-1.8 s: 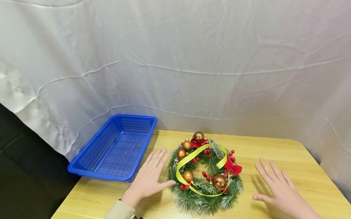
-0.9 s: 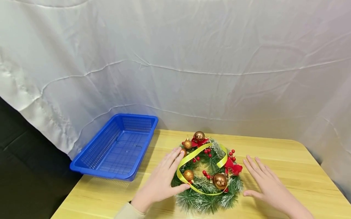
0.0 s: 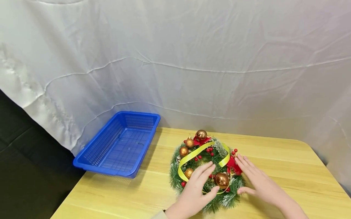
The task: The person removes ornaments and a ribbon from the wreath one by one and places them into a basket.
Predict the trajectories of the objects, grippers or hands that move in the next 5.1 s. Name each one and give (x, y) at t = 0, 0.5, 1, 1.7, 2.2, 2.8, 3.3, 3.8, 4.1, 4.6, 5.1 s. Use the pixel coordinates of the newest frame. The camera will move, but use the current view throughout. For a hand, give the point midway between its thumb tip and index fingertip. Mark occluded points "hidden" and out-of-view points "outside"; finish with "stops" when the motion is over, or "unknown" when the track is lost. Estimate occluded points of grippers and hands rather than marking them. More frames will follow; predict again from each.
shiny bronze ball ornament: (222, 181) (222, 181) (223, 180) (223, 181) (223, 179) (220, 174) (208, 162) (189, 155) (178, 153) (160, 151) (151, 149)
left hand: (219, 176) (224, 180) (224, 180) (225, 181) (225, 179) (222, 173) (209, 162) (191, 156) (179, 154) (161, 151) (152, 150)

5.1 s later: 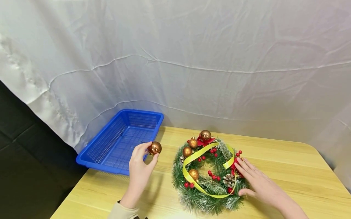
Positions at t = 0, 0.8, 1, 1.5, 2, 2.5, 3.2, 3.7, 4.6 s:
shiny bronze ball ornament: (155, 148) (141, 146) (135, 146) (129, 147) (127, 151) (129, 154) (131, 167) stops
left hand: (156, 149) (142, 147) (136, 147) (130, 147) (129, 150) (131, 153) (141, 147) (173, 153) (198, 170)

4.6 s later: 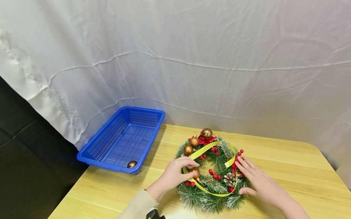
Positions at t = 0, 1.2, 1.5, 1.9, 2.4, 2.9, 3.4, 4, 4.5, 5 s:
glittery gold ball ornament: (194, 173) (195, 170) (196, 165) (192, 159) (181, 149) (165, 143) (147, 145) (131, 142) (120, 138) (120, 144)
left hand: (199, 169) (200, 170) (200, 166) (196, 159) (184, 149) (167, 144) (149, 145) (133, 142) (121, 137) (122, 142)

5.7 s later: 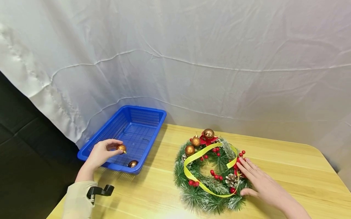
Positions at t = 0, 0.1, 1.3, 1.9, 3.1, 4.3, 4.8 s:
glittery gold ball ornament: (121, 149) (121, 150) (117, 163) stops
matte orange-gold ball ornament: (190, 150) (190, 150) (190, 150) (190, 150) (189, 147) (176, 134) (159, 131)
left hand: (124, 148) (124, 148) (162, 141) (190, 148) (190, 147) (177, 134) (159, 130)

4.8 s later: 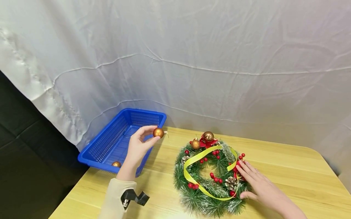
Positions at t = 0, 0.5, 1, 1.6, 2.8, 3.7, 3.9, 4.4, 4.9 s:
matte orange-gold ball ornament: (159, 133) (139, 136) (132, 142) (132, 142) (139, 159) stops
left hand: (159, 133) (140, 136) (133, 141) (133, 141) (136, 145) (149, 137) (165, 137) (192, 140) (198, 142)

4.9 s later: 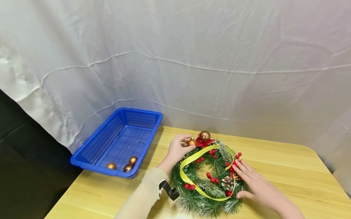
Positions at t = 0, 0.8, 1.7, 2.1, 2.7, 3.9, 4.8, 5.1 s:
glittery gold ball ornament: (192, 144) (190, 142) (191, 136) (179, 130) (157, 132) (128, 137) (119, 142) (119, 145)
left hand: (195, 142) (194, 141) (192, 135) (180, 130) (158, 131) (130, 136) (120, 139) (120, 143)

